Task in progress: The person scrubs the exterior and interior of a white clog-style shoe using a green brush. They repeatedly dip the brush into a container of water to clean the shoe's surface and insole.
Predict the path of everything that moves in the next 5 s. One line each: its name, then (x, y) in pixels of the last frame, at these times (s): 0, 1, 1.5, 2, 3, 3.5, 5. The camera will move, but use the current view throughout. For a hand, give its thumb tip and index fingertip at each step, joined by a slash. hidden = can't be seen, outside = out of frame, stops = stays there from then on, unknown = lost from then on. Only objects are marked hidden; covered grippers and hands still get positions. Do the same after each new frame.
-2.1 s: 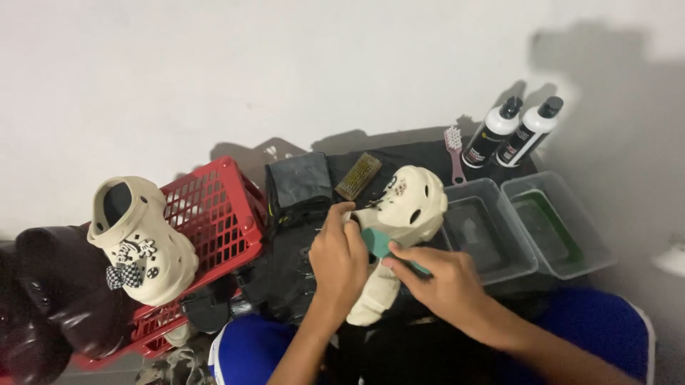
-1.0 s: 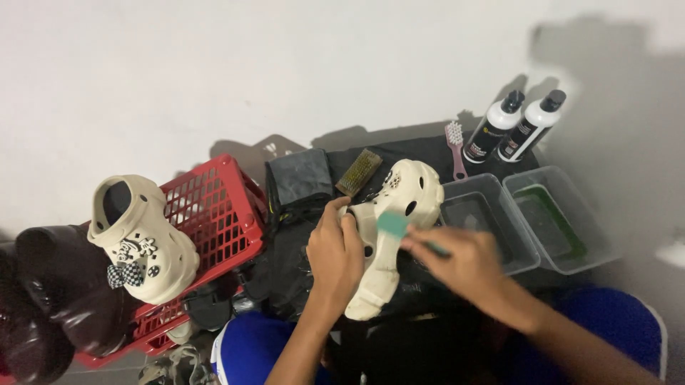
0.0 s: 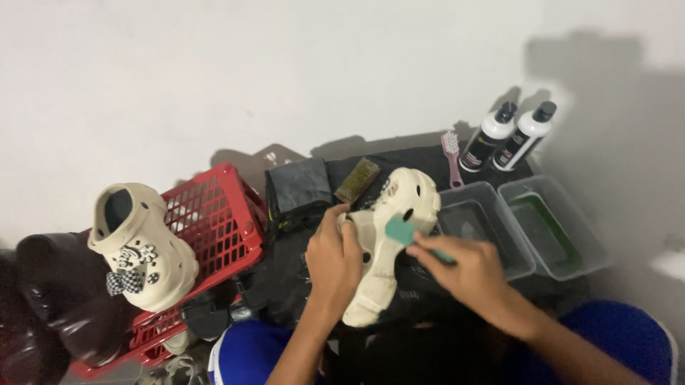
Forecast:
green scrub brush: (415, 240) (462, 216) (416, 225) (440, 186) (438, 195) (445, 195) (391, 248)
right hand: (416, 252)/(416, 241) (461, 227)/(463, 217) (417, 232)/(419, 227) (439, 195)/(439, 186) (434, 204)/(439, 199) (441, 202)/(444, 197) (390, 257)/(386, 245)

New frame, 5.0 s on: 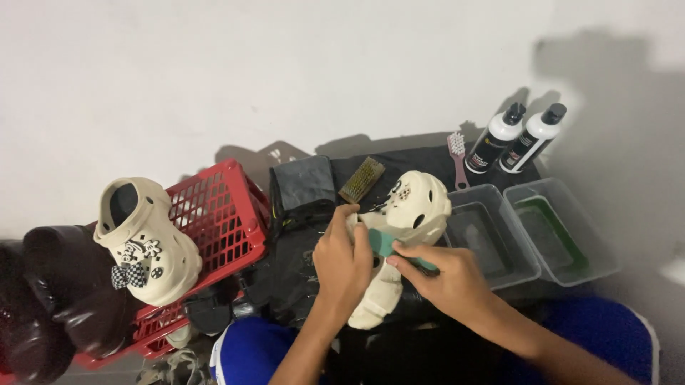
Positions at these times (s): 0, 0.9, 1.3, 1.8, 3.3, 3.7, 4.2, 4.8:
green scrub brush: (398, 251) (403, 241) (397, 255) (415, 225) (403, 259) (410, 252) (436, 219) (415, 257)
right hand: (396, 260)/(393, 248) (402, 253)/(403, 245) (398, 267)/(398, 256) (414, 237)/(414, 226) (404, 270)/(403, 259) (412, 264)/(413, 256) (434, 230)/(436, 219) (418, 268)/(416, 259)

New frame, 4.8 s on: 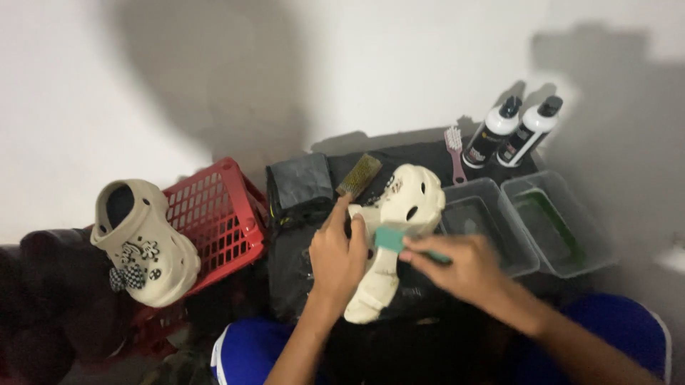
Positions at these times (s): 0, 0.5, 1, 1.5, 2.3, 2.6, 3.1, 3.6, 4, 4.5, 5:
cream clog with black charms: (392, 235) (389, 238) (390, 239) (386, 239) (386, 236) (385, 238) (382, 236) (383, 234) stops
green scrub brush: (408, 246) (431, 210) (454, 180) (439, 215) (447, 200) (446, 204) (417, 238) (400, 267) (411, 248) (406, 272) (419, 243)
left hand: (357, 218)/(349, 199) (358, 217)/(349, 192) (360, 218)/(347, 191) (356, 216)/(343, 192) (354, 214)/(341, 188) (354, 213)/(341, 188) (352, 211)/(340, 186) (351, 216)/(340, 191) (347, 215)/(337, 192) (344, 209)/(337, 188) (342, 208)/(335, 187)
right hand: (411, 257)/(409, 248) (434, 221)/(431, 214) (452, 188)/(452, 178) (440, 225)/(439, 216) (445, 210)/(446, 200) (444, 214)/(442, 202) (416, 254)/(414, 245) (402, 281)/(404, 269) (411, 262)/(412, 251) (406, 283)/(405, 273) (420, 254)/(421, 245)

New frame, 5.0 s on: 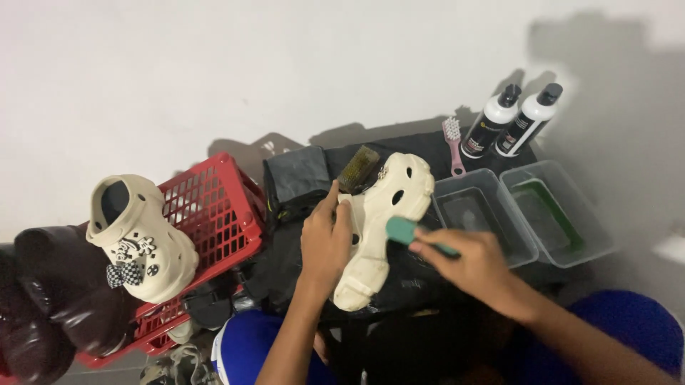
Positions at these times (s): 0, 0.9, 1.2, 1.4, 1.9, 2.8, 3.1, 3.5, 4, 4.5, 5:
green scrub brush: (418, 237) (418, 240) (431, 222) (446, 199) (437, 200) (407, 242) (395, 258) (394, 256) (411, 231) (401, 258) (432, 205)
left hand: (342, 203)/(336, 182) (340, 205)/(333, 185) (338, 205)/(331, 186) (337, 204)/(330, 185) (342, 203)/(333, 192) (345, 204)/(336, 195) (337, 206)/(333, 195) (338, 207)/(342, 208) (344, 207)/(338, 210) (340, 206)/(341, 214) (337, 206)/(336, 208)
right hand: (420, 248)/(420, 239) (417, 250)/(418, 239) (427, 237)/(428, 226) (443, 210)/(445, 201) (434, 213)/(435, 205) (406, 253)/(407, 242) (393, 272)/(398, 259) (395, 271)/(396, 259) (409, 247)/(412, 232) (402, 271)/(400, 263) (430, 217)/(431, 207)

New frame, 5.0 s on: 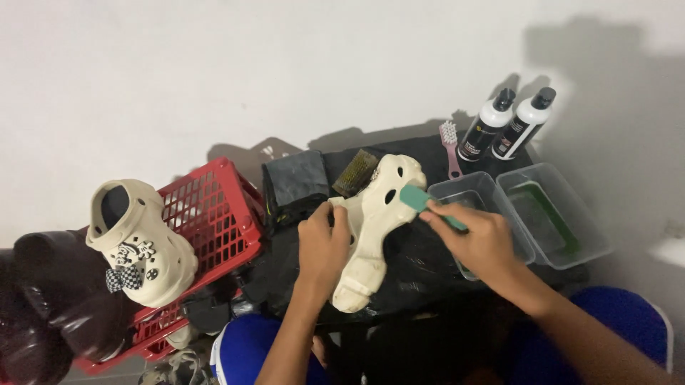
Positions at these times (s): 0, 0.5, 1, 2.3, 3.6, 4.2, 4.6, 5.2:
cream clog with black charms: (375, 227) (376, 230) (378, 231) (376, 229) (388, 217) stops
green scrub brush: (431, 207) (430, 208) (439, 213) (434, 267) (403, 294) (398, 308) (403, 303) (401, 296)
left hand: (338, 208)/(336, 210) (339, 210)/(338, 214) (347, 208)/(354, 224) (385, 233)/(376, 224) (403, 221)/(390, 240) stops
right hand: (429, 219)/(430, 209) (427, 217)/(426, 213) (438, 224)/(441, 217) (443, 285)/(438, 261) (401, 317)/(405, 297) (397, 328)/(402, 310) (402, 322)/(409, 306) (399, 313)/(405, 294)

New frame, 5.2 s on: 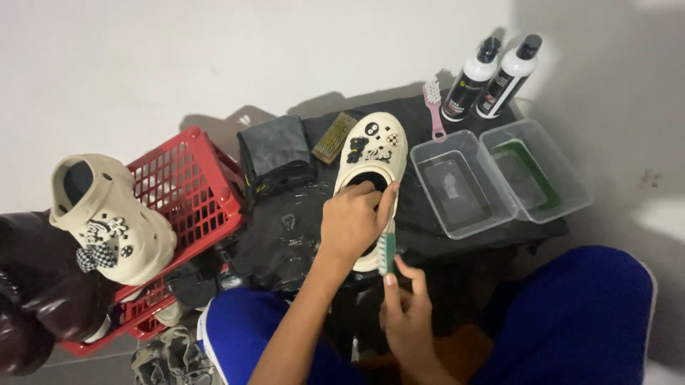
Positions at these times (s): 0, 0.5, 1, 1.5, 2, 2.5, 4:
cream clog with black charms: (369, 184) (349, 183) (339, 164) stops
green scrub brush: (389, 264) (466, 179) (460, 177) (397, 228) (393, 223) stops
left hand: (391, 183)/(376, 208) (369, 189)/(357, 193) (343, 166)/(345, 188) (352, 173)/(346, 171) (364, 181)/(355, 170) (362, 178)/(351, 167) (358, 185)/(348, 170)
right hand: (388, 282)/(393, 262) (467, 188)/(473, 173) (459, 182)/(468, 174) (402, 249)/(404, 225) (389, 247)/(397, 220) (390, 237)/(396, 212) (390, 246)/(399, 219)

